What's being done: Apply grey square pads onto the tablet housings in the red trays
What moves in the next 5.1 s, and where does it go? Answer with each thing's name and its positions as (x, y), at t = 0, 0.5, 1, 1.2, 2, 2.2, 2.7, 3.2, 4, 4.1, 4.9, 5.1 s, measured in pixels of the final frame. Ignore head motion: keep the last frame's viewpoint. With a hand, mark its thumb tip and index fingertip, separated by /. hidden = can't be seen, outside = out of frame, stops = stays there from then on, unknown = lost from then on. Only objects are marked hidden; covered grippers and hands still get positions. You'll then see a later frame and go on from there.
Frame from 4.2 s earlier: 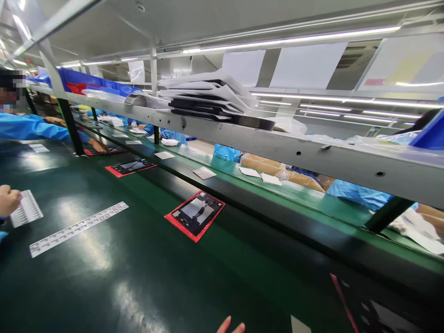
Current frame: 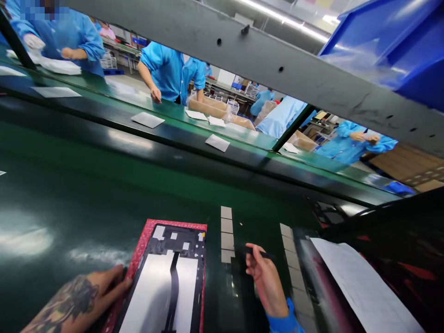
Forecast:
tablet housing on red tray: (165, 282) (175, 274) (166, 259) stops
black tweezers: (255, 252) (252, 256) (253, 259) (253, 260) (246, 245) (214, 241) (205, 240) (204, 239) (249, 261) (247, 261) (257, 260) (243, 241)
small grey square pad: hidden hidden hidden hidden (229, 244) (194, 245) (184, 245) stops
left hand: (134, 276)/(129, 283) (206, 228)/(202, 225) (227, 301)/(235, 267) (227, 301)/(235, 266) (217, 302)/(222, 270) (181, 273)/(180, 275) (172, 262)/(180, 261) (176, 262)/(181, 260) (219, 292)/(223, 267) (222, 289)/(229, 267) (220, 273)/(230, 266) (207, 266)/(211, 259)
right hand: (255, 246)/(246, 246) (251, 252)/(246, 248) (249, 254)/(251, 258) (247, 254)/(249, 258) (241, 242)/(245, 244) (210, 235)/(214, 239) (199, 234)/(202, 240) (198, 233)/(201, 240) (246, 255)/(248, 258) (244, 256)/(245, 259) (249, 255)/(251, 259) (231, 235)/(235, 238)

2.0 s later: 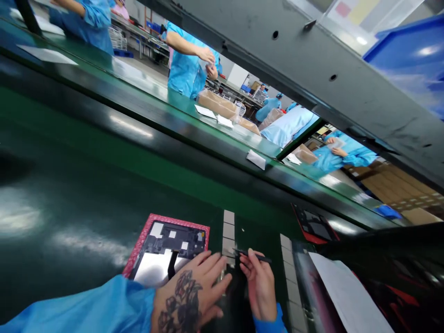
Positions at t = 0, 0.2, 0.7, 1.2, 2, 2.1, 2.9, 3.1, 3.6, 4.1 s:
black tweezers: (251, 255) (219, 248) (209, 245) (208, 244) (251, 271) (249, 271) (260, 273) (247, 251) (196, 234) (193, 235)
small grey square pad: (231, 252) (196, 249) (185, 247) (184, 248) (184, 246) (184, 246) (184, 246) (184, 246) hidden hidden
small grey square pad: hidden hidden hidden hidden hidden hidden hidden (225, 243) (171, 233) (169, 233)
left hand: (217, 314)/(225, 279) (181, 278)/(180, 280) (173, 265)/(181, 265) (176, 266)/(182, 263) (217, 302)/(224, 276) (220, 299)/(229, 276) (219, 281)/(230, 274) (207, 273)/(211, 265) (157, 246)/(169, 235) (155, 246)/(168, 234)
right hand: (248, 252)/(248, 253) (217, 241)/(218, 245) (203, 238)/(205, 244) (203, 237)/(204, 244) (249, 266)/(248, 268) (246, 266)/(245, 269) (254, 267)/(252, 269) (237, 243)/(237, 246) (191, 226)/(192, 234) (189, 226)/(190, 235)

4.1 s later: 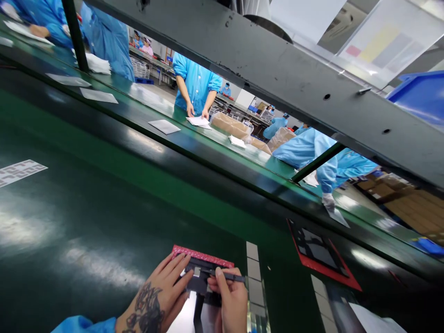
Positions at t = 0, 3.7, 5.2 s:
tablet housing on red tray: (321, 253) (231, 277) hidden
left hand: (182, 287)/(195, 273) (214, 296)/(219, 270) unknown

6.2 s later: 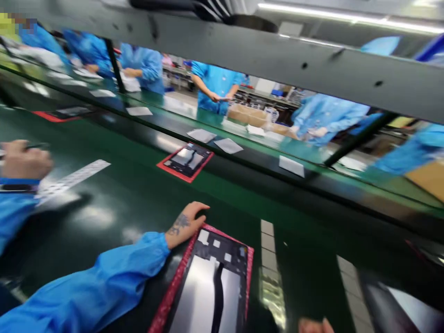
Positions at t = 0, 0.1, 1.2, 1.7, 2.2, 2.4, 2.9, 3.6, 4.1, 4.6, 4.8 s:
tablet housing on red tray: (207, 287) (211, 289) (213, 271) stops
black tweezers: hidden outside (310, 286) (316, 291) (261, 268) (256, 267) (255, 265) (269, 264) (307, 284) stops
small grey square pad: hidden hidden (284, 274) (285, 278) (234, 258) (231, 259) stops
left hand: (204, 219)/(211, 211) (214, 218)/(221, 213) (272, 309)/(285, 292) (273, 313)/(284, 289) (223, 290)/(228, 287) (220, 282)/(228, 280) (222, 281)/(227, 277) (218, 283)/(232, 278) (224, 282)/(244, 268) (268, 316)/(281, 288) (266, 310)/(281, 289)

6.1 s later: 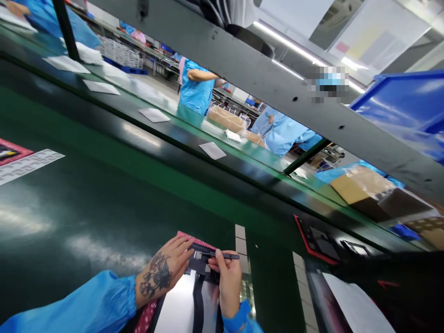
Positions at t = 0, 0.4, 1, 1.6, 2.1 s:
black tweezers: (221, 255) (219, 256) (218, 255) (252, 267) (242, 301)
left hand: (184, 258)/(195, 252) (184, 258)/(195, 253) (185, 262)/(198, 257) (189, 263)/(202, 252) (196, 272)/(210, 262)
right hand: (218, 249)/(221, 253) (216, 248)/(219, 253) (216, 248)/(219, 253) (252, 257)/(249, 260) (246, 295)/(237, 300)

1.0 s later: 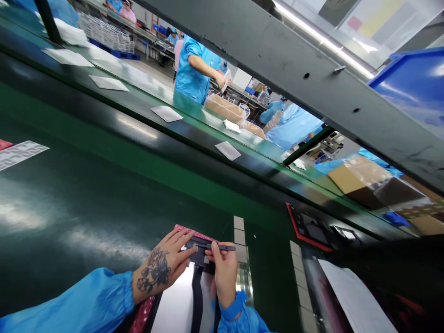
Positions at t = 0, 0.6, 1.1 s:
black tweezers: (216, 247) (251, 258) (241, 291)
left hand: (184, 255)/(196, 249) (188, 256)/(201, 244) (195, 264)/(209, 254)
right hand: (215, 240)/(218, 245) (252, 249)/(248, 251) (245, 285)/(236, 289)

